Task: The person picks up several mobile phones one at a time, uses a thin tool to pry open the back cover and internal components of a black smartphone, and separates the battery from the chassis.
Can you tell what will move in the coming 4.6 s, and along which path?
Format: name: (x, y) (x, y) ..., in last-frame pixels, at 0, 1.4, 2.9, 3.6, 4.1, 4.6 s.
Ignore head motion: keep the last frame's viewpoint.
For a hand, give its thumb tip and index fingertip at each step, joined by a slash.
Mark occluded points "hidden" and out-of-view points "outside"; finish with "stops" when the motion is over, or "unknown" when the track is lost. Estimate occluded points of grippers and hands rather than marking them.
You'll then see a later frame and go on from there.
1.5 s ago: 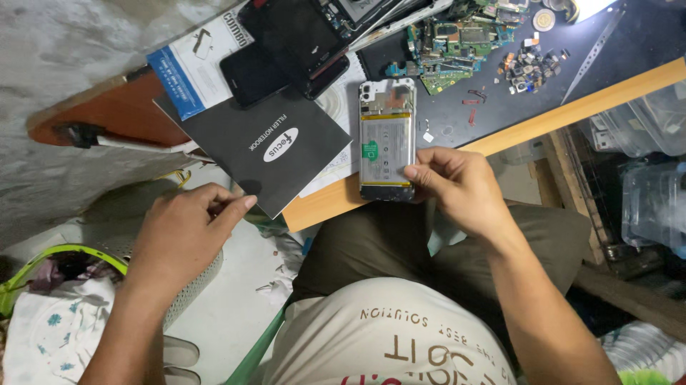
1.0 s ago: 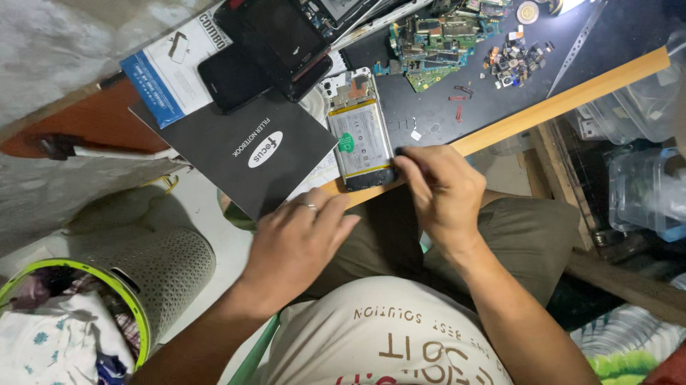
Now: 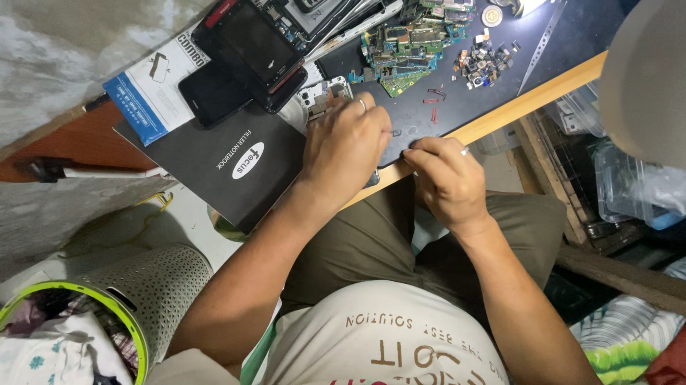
small SIM tray: (394, 133) (387, 202) (324, 280) hidden hidden hidden
left hand: (389, 125)/(381, 130) (392, 210)/(362, 140) (317, 285)/(315, 281) (239, 226)/(242, 220) (242, 251)/(233, 233) (293, 281)/(296, 251)
right hand: (417, 164)/(410, 152) (401, 199)/(387, 195) (350, 272)/(342, 259) (354, 258)/(350, 246) (341, 169)/(339, 166) (262, 87)/(281, 26)

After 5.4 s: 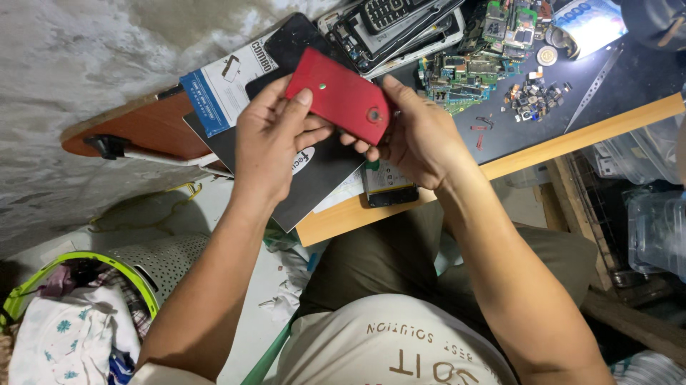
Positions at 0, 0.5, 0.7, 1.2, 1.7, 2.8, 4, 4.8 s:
red phone: (340, 96) (243, 108) (209, 106) (254, 88) (291, 65) (292, 59) stops
black Samsung smartphone with cracked screen: (303, 48) (303, 48) (307, 67) (331, 63) (430, 98) (489, 169) (521, 200) (519, 222)
metal tweezers: (595, 88) (595, 88) (595, 88) (595, 88) (595, 88) (595, 88) hidden (579, 203)
left hand: (303, 94)/(308, 75) (214, 117)/(209, 104) (177, 102)/(180, 99) (228, 83)/(222, 68) (276, 55)/(250, 34) (470, 187)/(440, 93) (483, 214)/(460, 144) (492, 241)/(472, 184)
right hand: (394, 78)/(359, 106) (345, 102)/(367, 74) (312, 129)/(335, 67) (391, 73)/(378, 64) (465, 127)/(440, 127) (483, 199)/(468, 198) (579, 116)/(587, 117) (561, 200)/(560, 197)

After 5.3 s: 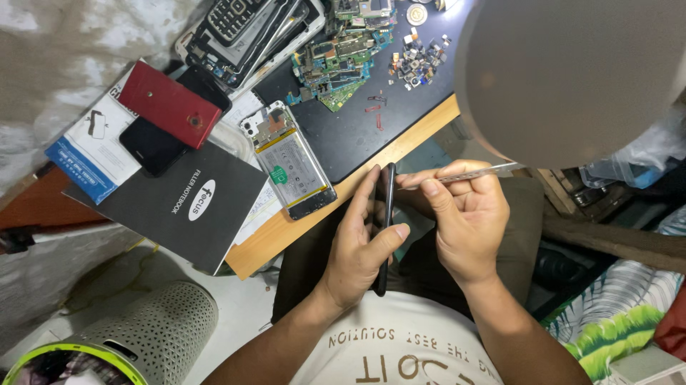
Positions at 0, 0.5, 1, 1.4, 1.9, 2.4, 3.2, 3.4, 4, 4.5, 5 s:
black Samsung smartphone with cracked screen: (385, 222) (376, 225) (367, 218) (369, 216) (371, 215) (380, 218) (389, 217) (389, 218) (380, 224) (376, 224) (384, 213)
metal tweezers: (461, 176) (471, 183) (463, 187) (459, 191) (464, 184) (464, 175) (460, 167) (459, 166) (445, 92) (468, 35) (452, 40)
left hand: (402, 231)/(378, 171) (403, 240)/(362, 167) (410, 239)/(330, 170) (411, 237)/(330, 166) (413, 237)/(337, 164) (417, 239)/(353, 164) (418, 242)/(360, 161) (418, 244)/(363, 163) (390, 231)/(382, 185) (366, 210)/(382, 189) (374, 199)/(365, 169)
right hand: (431, 183)/(443, 173) (425, 188)/(439, 178) (427, 187)/(439, 180) (431, 185)/(441, 179) (431, 181)/(441, 174) (439, 177)/(444, 173) (444, 175)/(443, 171) (441, 175)/(441, 173) (442, 114)/(440, 119) (459, 41)/(470, 60) (432, 163)/(426, 161)

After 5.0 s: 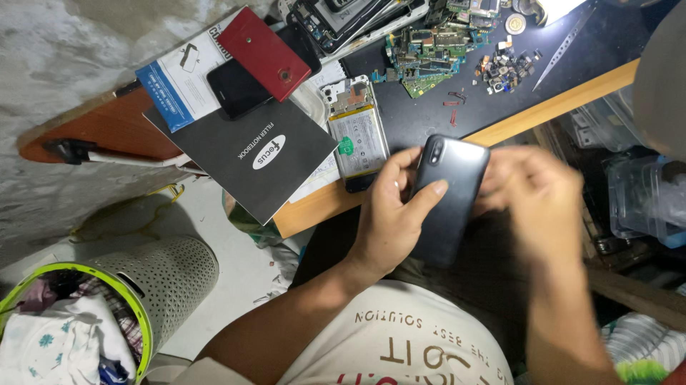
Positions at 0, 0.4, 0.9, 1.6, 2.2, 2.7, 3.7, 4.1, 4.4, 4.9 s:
black Samsung smartphone with cracked screen: (447, 201) (454, 187) (457, 185) (449, 170) (444, 172) (458, 166) (460, 173) (480, 178) (472, 181) (457, 180)
black SIM tray: hidden hidden hidden (420, 146) (410, 144) (390, 141) (376, 122) (276, 140) (213, 205) hidden
left hand: (442, 184)/(437, 154) (424, 152)/(429, 145) (425, 149)/(425, 157) (416, 144)/(415, 142) (402, 141)/(410, 141) (383, 129)/(393, 126) (364, 133)/(370, 110) (262, 149)/(269, 137) (207, 207)/(212, 199) (239, 214)/(241, 204)
right hand: (500, 164)/(492, 162) (451, 206)/(451, 179) (454, 203)/(458, 178) (449, 187)/(449, 158) (446, 185)/(445, 158) (460, 178)/(458, 152) (475, 167)/(437, 155) (529, 179)/(437, 166) (514, 189)/(429, 168) (498, 172)/(437, 162)

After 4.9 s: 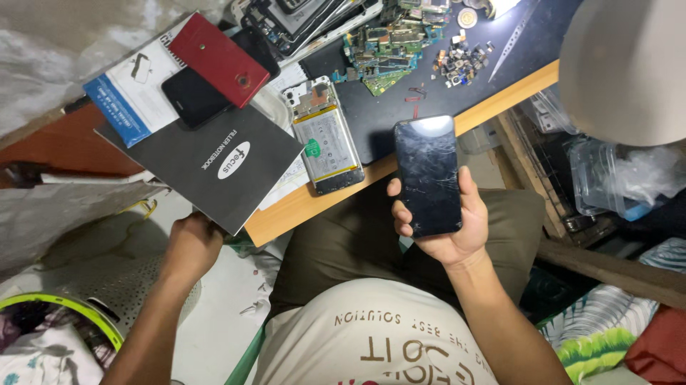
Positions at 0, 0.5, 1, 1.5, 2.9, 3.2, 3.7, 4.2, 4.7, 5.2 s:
black Samsung smartphone with cracked screen: (429, 176) (413, 176) (416, 168) (414, 166) (404, 165) (405, 168) (403, 173) (399, 174) (406, 178) (413, 182)
left hand: (216, 226)/(218, 216) (300, 276)/(304, 256) (391, 168)/(387, 112) (381, 168)/(385, 116) (391, 135)/(394, 91) (404, 146)/(380, 90) (423, 206)/(379, 126) (421, 207)/(375, 130) (425, 211)/(382, 132) (430, 218)/(390, 135)
right hand: (468, 166)/(409, 160) (433, 188)/(393, 170) (401, 200)/(422, 141) (387, 203)/(437, 138) (437, 164)/(415, 156) (437, 157)/(423, 145) (438, 152)/(422, 142) (431, 160)/(420, 149) (436, 166)/(437, 135) (447, 170)/(448, 141)

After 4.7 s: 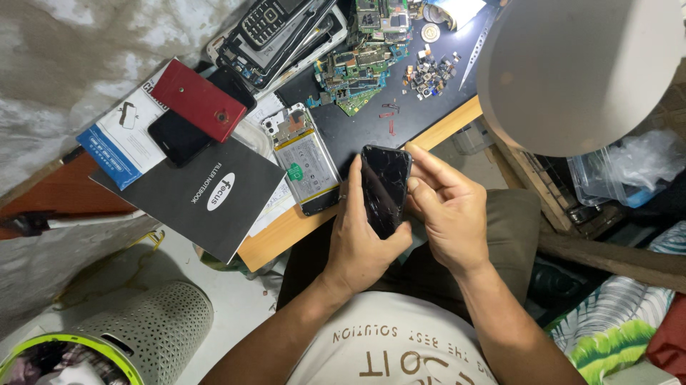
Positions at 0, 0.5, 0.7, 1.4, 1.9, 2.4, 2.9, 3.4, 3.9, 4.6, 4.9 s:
black Samsung smartphone with cracked screen: (384, 196) (391, 199) (397, 203) (407, 213) (422, 201) (372, 167) (372, 167) (371, 170) (371, 162) stops
left hand: (406, 226)/(355, 155) (411, 232)/(362, 157) (414, 236)/(366, 160) (407, 243)/(386, 172) (401, 233)/(403, 157) (350, 116)/(339, 133) (354, 111)/(341, 129) (355, 107)/(338, 124) (359, 68)/(355, 100) (360, 68)/(366, 98) (370, 65)/(367, 105)
right hand: (411, 181)/(410, 151) (423, 184)/(422, 156) (429, 178)/(426, 162) (448, 202)/(440, 186) (481, 210)/(466, 176) (428, 209)/(447, 154) (433, 194)/(432, 165) (435, 195)/(427, 182) (410, 207)/(401, 177) (397, 195)/(390, 174) (400, 190)/(391, 171)

